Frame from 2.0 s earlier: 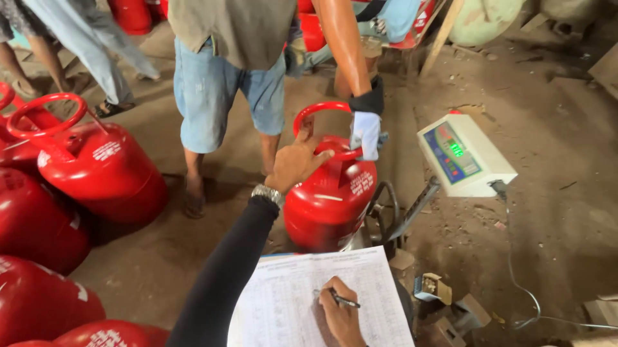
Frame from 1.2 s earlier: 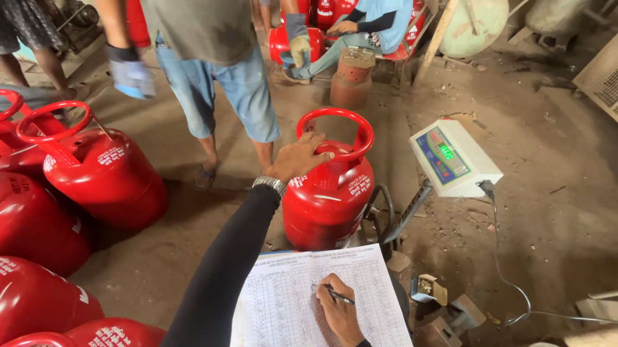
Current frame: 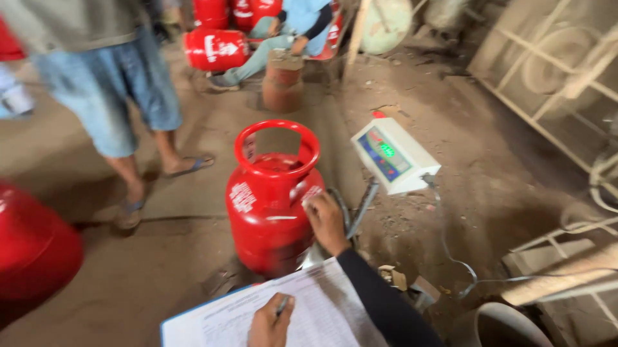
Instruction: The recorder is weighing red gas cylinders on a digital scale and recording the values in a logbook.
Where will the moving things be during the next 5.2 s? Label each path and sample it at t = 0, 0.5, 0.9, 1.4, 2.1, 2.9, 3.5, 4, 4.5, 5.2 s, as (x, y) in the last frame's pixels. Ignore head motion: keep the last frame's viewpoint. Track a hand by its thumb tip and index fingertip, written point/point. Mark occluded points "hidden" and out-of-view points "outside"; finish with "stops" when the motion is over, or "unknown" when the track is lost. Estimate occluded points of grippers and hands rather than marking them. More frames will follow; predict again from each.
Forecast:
dark ballpoint pen: (281, 307) (285, 307) outside outside (399, 338) (404, 333) (349, 311) (281, 319) (279, 320) (284, 237)
small white chalk piece: (306, 203) (298, 230) (288, 265) (272, 319) (280, 322) (283, 321) (298, 346) (320, 301) (325, 304) (328, 312)
left hand: (289, 301)/(290, 304) (293, 297)/(293, 301) (274, 344)/(301, 334) (288, 311)/(291, 310) (299, 313)/(295, 311) (301, 314)/(295, 311) (299, 320)/(304, 319) (288, 313)/(295, 304) (292, 311)/(291, 324) (246, 192)/(240, 172)
right hand: (303, 208)/(306, 206) (302, 227)/(303, 226) outside outside (382, 325)/(384, 330) (386, 322)/(387, 329) (343, 312)/(345, 306) (319, 317)/(316, 305) (323, 307)/(324, 299) (327, 316)/(327, 308)

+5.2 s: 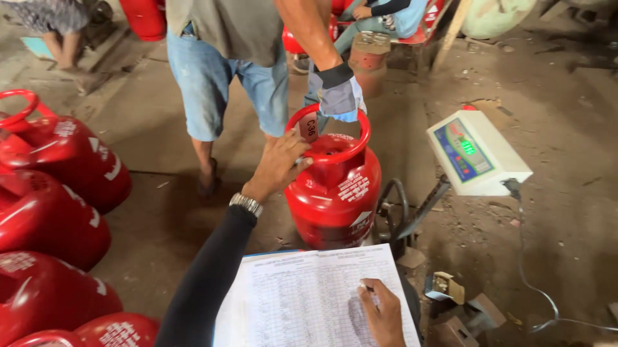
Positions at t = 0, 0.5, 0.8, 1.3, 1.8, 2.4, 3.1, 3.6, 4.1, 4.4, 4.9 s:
dark ballpoint pen: (336, 207) (349, 159) (355, 157) (316, 159) (303, 273) (304, 279) (294, 271) (333, 162) (331, 181) (301, 235) (304, 260)
small white chalk piece: (364, 286) (362, 286) (362, 285) hidden hidden (379, 204) (354, 242) hidden hidden hidden (338, 292)
left hand: (310, 158)/(308, 140) (355, 158)/(349, 146) (362, 157)/(352, 149) (335, 160)/(335, 143) (316, 269)/(318, 280) (319, 276)/(317, 279) (308, 266)/(315, 271) (346, 161)/(344, 140) (344, 179)/(342, 154) (317, 229)/(322, 234) (315, 255)/(315, 261)
right hand: (362, 289)/(364, 283) (360, 289)/(363, 283) (360, 288)/(362, 283) (362, 288)/(359, 279) (362, 287)/(361, 276) (376, 205)/(377, 201) (355, 240)/(357, 240) (330, 315)/(334, 312) (337, 319)/(341, 316) (341, 316)/(343, 313) (338, 296)/(339, 292)

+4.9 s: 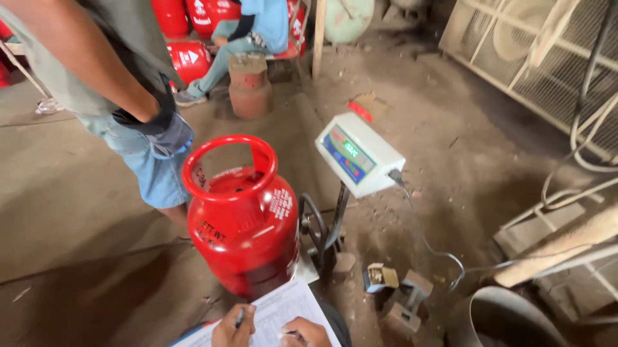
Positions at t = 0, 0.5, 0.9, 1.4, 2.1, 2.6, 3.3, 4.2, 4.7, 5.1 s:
dark ballpoint pen: (239, 317) (240, 313) (247, 312) (250, 313) outside outside outside outside outside outside
small white chalk piece: (284, 334) (280, 252) (275, 202) (286, 212) hidden hidden outside outside hidden hidden
blue logbook with white record sheets: (270, 323) (270, 323) (270, 323) (270, 323) (270, 323) (270, 323) (270, 323) outside outside outside
left hand: (249, 306)/(252, 311) (252, 305)/(254, 311) (255, 305)/(254, 317) (261, 307)/(259, 316) outside outside outside outside outside/(219, 332) (295, 321)/(288, 301)
right hand: (285, 339)/(286, 333) (281, 255)/(283, 254) (272, 207)/(277, 206) (282, 215)/(285, 213) outside outside outside outside outside/(352, 333) outside/(362, 328)

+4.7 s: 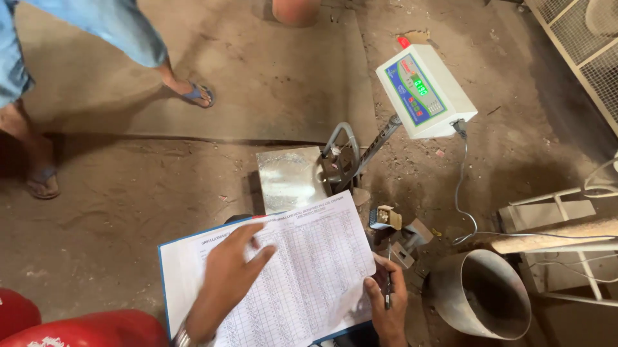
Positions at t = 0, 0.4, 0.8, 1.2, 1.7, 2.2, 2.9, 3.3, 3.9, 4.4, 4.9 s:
dark ballpoint pen: (388, 280) (392, 280) (407, 288) (338, 319) (378, 269) (381, 271) (385, 276) (376, 280) (370, 273) (283, 256) (280, 225)
blue logbook with white record sheets: (272, 275) (272, 264) (268, 263) (274, 278) (279, 288) stops
left hand: (272, 251)/(261, 228) (330, 238)/(325, 219) (327, 243)/(323, 221) (327, 246)/(324, 221) (333, 257)/(327, 216) (333, 256)/(329, 216) (334, 249)/(331, 213) (283, 116)/(279, 84) (265, 133)/(257, 122) (291, 238)/(305, 234) (288, 220)/(290, 226)
right hand: (367, 280)/(377, 262) (382, 281)/(383, 261) (393, 279)/(395, 261) (347, 320)/(334, 303) (364, 256)/(364, 258) (365, 258)/(365, 261) (371, 265)/(369, 271) (363, 269)/(363, 273) (354, 261)/(353, 262) (296, 268)/(303, 256) (330, 163)/(329, 158)

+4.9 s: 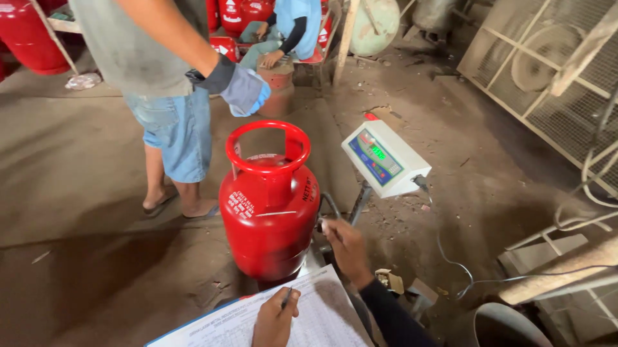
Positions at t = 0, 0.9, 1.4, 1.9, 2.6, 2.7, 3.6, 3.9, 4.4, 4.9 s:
dark ballpoint pen: (286, 300) outside outside outside outside outside outside (396, 341) (402, 340) (376, 335)
small white chalk piece: (324, 227) (296, 331) hidden hidden hidden hidden hidden hidden hidden hidden
blue logbook with white record sheets: (266, 318) (266, 318) (266, 318) outside outside stops
left hand: (293, 293)/(296, 299) (275, 326)/(297, 312) outside outside/(311, 346) outside/(288, 318) outside/(261, 330) outside/(277, 341) outside/(277, 342) outside/(277, 339) (232, 191)/(209, 168)
right hand: (324, 229)/(323, 224) (305, 341)/(303, 329) outside outside outside outside (378, 335)/(378, 336) (380, 332)/(379, 335) (384, 333)/(389, 345) (378, 326)/(380, 335)

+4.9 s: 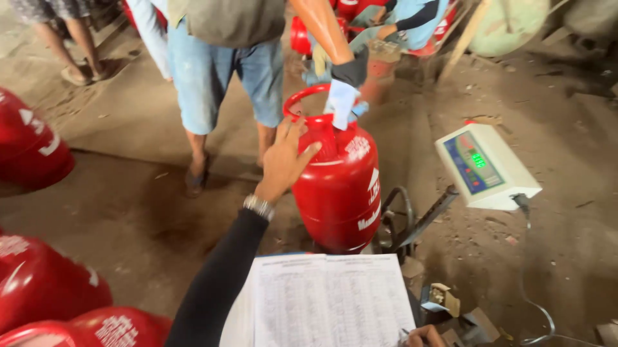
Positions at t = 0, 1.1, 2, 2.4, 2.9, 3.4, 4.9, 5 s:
dark ballpoint pen: (409, 335) (418, 346) (330, 310) (310, 268) (322, 267) (326, 289) outside outside
small white chalk piece: hidden hidden hidden (379, 291) (394, 173) hidden hidden hidden
left hand: (320, 147)/(304, 122) (384, 155)/(369, 146) (336, 291)/(350, 289) (324, 263)/(329, 260) (333, 263)/(329, 275) (336, 275)/(352, 276) (337, 328)/(329, 285) (337, 329)/(329, 285)
right hand: (414, 329)/(414, 337) (403, 331)/(402, 337) (343, 315)/(350, 305) (375, 297)/(379, 288) (390, 182)/(393, 179) (389, 284)/(392, 281) outside outside

